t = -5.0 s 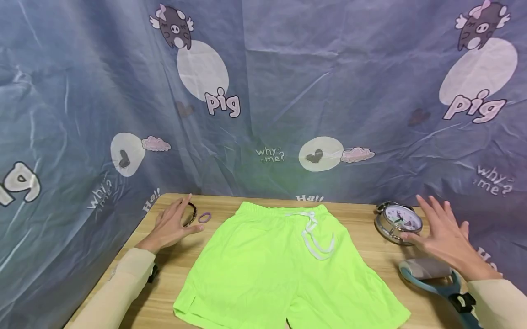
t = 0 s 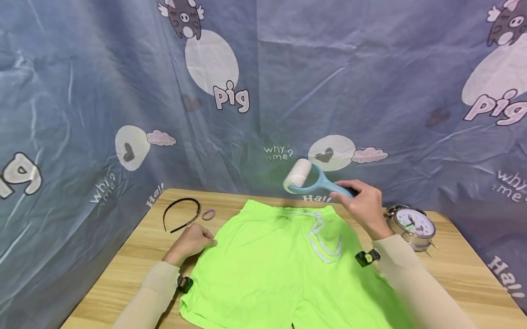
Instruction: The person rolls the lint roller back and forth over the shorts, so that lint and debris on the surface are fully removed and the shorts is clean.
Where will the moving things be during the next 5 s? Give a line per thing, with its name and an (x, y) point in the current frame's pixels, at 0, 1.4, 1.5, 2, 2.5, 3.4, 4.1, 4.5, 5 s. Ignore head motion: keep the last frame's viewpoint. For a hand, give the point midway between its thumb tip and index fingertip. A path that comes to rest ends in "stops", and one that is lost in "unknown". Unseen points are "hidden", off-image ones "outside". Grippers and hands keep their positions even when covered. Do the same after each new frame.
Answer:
blue-handled lint roller: (312, 181) (253, 207) (253, 208) (253, 210) (255, 210) (260, 210) (266, 211) (269, 211) (273, 212)
right hand: (341, 189) (273, 209) (273, 211) (274, 215) (276, 214) (281, 215) (288, 215) (293, 215) (297, 216)

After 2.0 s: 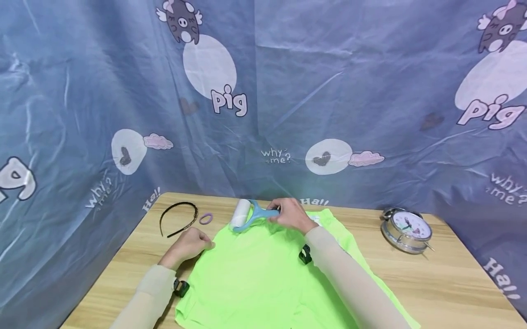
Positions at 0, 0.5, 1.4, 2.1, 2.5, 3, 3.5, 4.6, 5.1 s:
blue-handled lint roller: (251, 214) (252, 213) (258, 214) (264, 214) (267, 214) (271, 215) (275, 215) (281, 216) (284, 216)
right hand: (272, 218) (274, 218) (279, 219) (285, 218) (291, 219) (295, 219) (299, 219) (305, 220) (309, 220)

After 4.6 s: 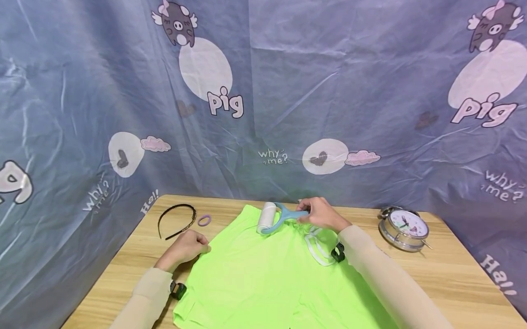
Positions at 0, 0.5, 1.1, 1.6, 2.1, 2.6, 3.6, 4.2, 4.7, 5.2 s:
blue-handled lint roller: (278, 217) (282, 217) (288, 216) (297, 216) (305, 216) (313, 216) (330, 218) (335, 218) (344, 221) (353, 223)
right hand: (303, 220) (306, 220) (313, 219) (322, 220) (331, 220) (339, 220) (357, 223) (362, 224) (371, 227) (380, 230)

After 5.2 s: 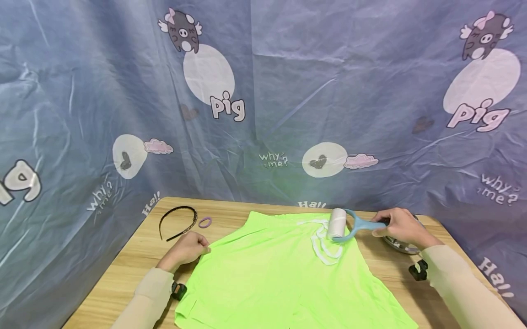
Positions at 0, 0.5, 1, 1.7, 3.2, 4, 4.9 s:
blue-handled lint roller: (352, 225) (363, 226) (378, 232) (380, 232) (234, 235) (227, 247) (230, 250)
right hand: (379, 232) (392, 232) (406, 239) (409, 238) (259, 240) (250, 251) (252, 255)

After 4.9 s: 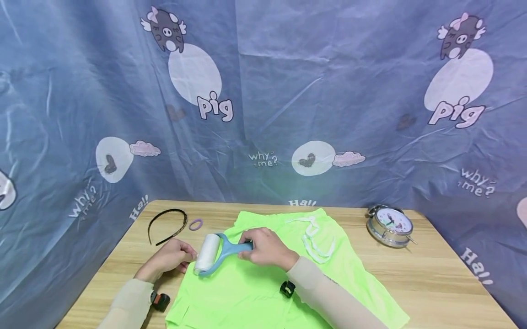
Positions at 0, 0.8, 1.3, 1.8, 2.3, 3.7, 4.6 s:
blue-handled lint roller: (221, 251) (229, 253) (234, 253) (242, 255) (248, 257) (266, 259) (276, 261)
right hand: (243, 255) (252, 257) (258, 258) (266, 261) (273, 264) (292, 265) (302, 267)

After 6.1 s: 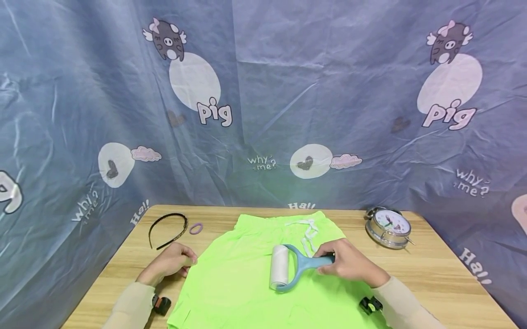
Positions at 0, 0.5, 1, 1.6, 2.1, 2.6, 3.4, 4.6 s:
blue-handled lint roller: (296, 265) (302, 266) (309, 266) (315, 266) (332, 267) (343, 267) (363, 266) (406, 273)
right hand: (322, 272) (328, 271) (335, 272) (343, 273) (361, 273) (373, 273) (395, 274) (444, 283)

